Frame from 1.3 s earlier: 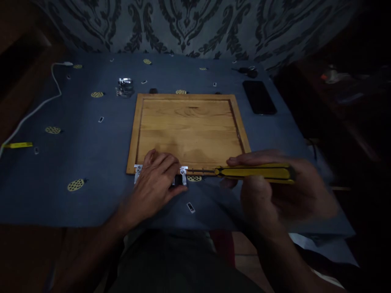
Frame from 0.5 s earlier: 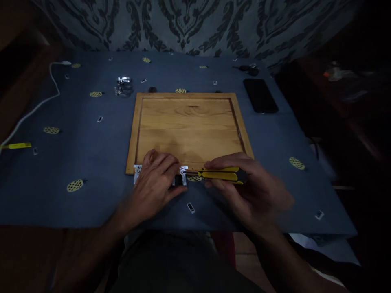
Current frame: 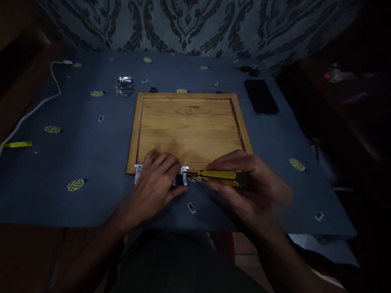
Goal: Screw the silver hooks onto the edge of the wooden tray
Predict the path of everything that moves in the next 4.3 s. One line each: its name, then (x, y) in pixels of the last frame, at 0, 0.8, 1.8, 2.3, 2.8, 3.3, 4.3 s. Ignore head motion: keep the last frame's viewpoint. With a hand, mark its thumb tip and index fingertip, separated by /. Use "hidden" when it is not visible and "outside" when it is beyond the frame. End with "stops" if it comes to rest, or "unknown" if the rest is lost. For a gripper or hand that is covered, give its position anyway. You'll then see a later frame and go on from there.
yellow and black screwdriver: (215, 175) (212, 178) (216, 176) (216, 174) (215, 170) (228, 169) (215, 174)
right hand: (202, 176)/(212, 173) (198, 183)/(200, 172) (203, 182)/(200, 168) (202, 175)/(199, 168) (202, 171)/(201, 166) (218, 169)/(217, 163) (202, 177)/(199, 168)

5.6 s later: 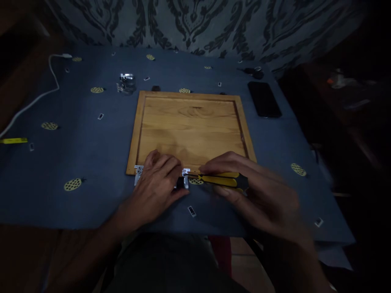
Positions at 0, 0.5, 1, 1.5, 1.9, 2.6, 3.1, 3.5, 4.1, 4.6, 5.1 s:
yellow and black screwdriver: (216, 178) (240, 184) (239, 182) (245, 187) (244, 187) (238, 199) (239, 187) (240, 200) stops
left hand: (188, 190)/(184, 170) (187, 189)/(184, 172) (186, 188)/(185, 171) (183, 188)/(184, 169) (178, 189)/(177, 180) (120, 182)/(119, 190) (105, 175)/(108, 180) (107, 181)/(112, 177) (188, 196)/(183, 168) (191, 194)/(184, 168) (189, 187)/(183, 170)
right hand: (213, 187)/(196, 173) (228, 186)/(227, 171) (229, 183)/(225, 171) (235, 188)/(236, 179) (235, 187)/(237, 180) (230, 196)/(231, 195) (235, 188)/(233, 184) (228, 198)/(226, 199) (231, 198)/(228, 201) (230, 198)/(230, 196) (230, 198)/(231, 194)

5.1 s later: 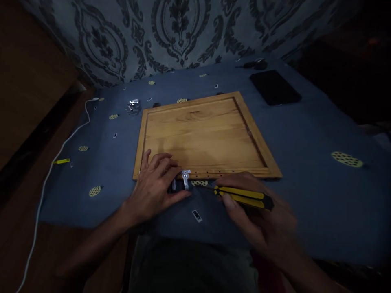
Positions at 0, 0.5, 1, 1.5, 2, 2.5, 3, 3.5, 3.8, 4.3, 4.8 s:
yellow and black screwdriver: (232, 194) (238, 175) (221, 173) (216, 175) (200, 168) (219, 166) (215, 175) (209, 174) (199, 170) (196, 171) (196, 173)
right hand: (223, 193)/(217, 186) (222, 176)/(213, 175) (209, 176)/(199, 172) (205, 175)/(197, 177) (188, 172)/(183, 171) (202, 171)/(197, 160) (200, 180)/(193, 170) (196, 178)/(190, 169) (185, 172)/(185, 168) (190, 180)/(180, 166) (187, 177)/(179, 169)

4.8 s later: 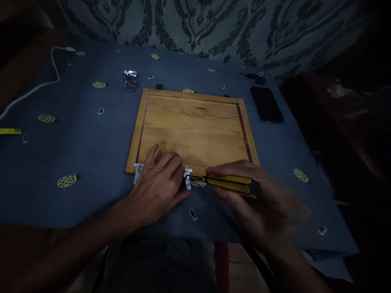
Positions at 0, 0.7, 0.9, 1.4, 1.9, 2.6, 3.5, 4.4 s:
yellow and black screwdriver: (223, 182) (259, 182) (244, 184) (235, 181) (230, 179) (222, 168) (273, 168) (263, 169)
left hand: (190, 186)/(184, 172) (189, 188)/(184, 173) (189, 187)/(185, 171) (189, 186)/(186, 172) (189, 186)/(186, 172) (187, 187)/(184, 171) (188, 186)/(185, 171) (164, 159)/(160, 150)
right hand: (207, 183)/(204, 175) (242, 183)/(243, 169) (229, 184)/(231, 174) (223, 181)/(223, 174) (216, 181)/(212, 171) (215, 175)/(209, 170) (268, 164)/(262, 155) (265, 165)/(257, 157)

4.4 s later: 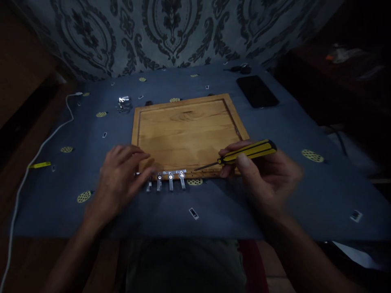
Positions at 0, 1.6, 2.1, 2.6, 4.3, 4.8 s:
yellow and black screwdriver: (236, 157) (219, 145) (221, 144) (185, 126) stops
left hand: (153, 165)/(151, 158) (130, 135)/(129, 141) (131, 134)/(129, 129) (120, 110)/(117, 106) unknown
right hand: (232, 153)/(228, 148) (217, 146)/(213, 147) (219, 141)/(216, 145) (196, 131)/(202, 124) (195, 137)/(195, 136) (195, 138)/(194, 138)

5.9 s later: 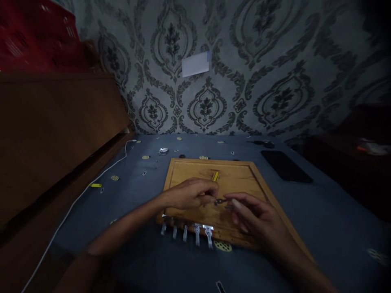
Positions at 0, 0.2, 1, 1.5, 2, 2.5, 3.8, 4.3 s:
silver metal hook: (221, 201) (221, 202) (220, 204) (224, 220) (232, 245) (227, 240) (222, 240) (221, 239)
left hand: (214, 201)/(212, 203) (214, 201)/(211, 201) (222, 202)/(215, 194) (218, 203)/(215, 199) (211, 209)/(214, 211) (224, 266)/(223, 232) (223, 271)/(218, 234) (224, 264)/(221, 236)
right hand: (231, 199)/(221, 197) (228, 200)/(221, 199) (226, 216)/(221, 211) (226, 229)/(228, 238) (229, 252)/(232, 262) (226, 253)/(226, 261) (221, 251)/(220, 259) (220, 252)/(220, 262)

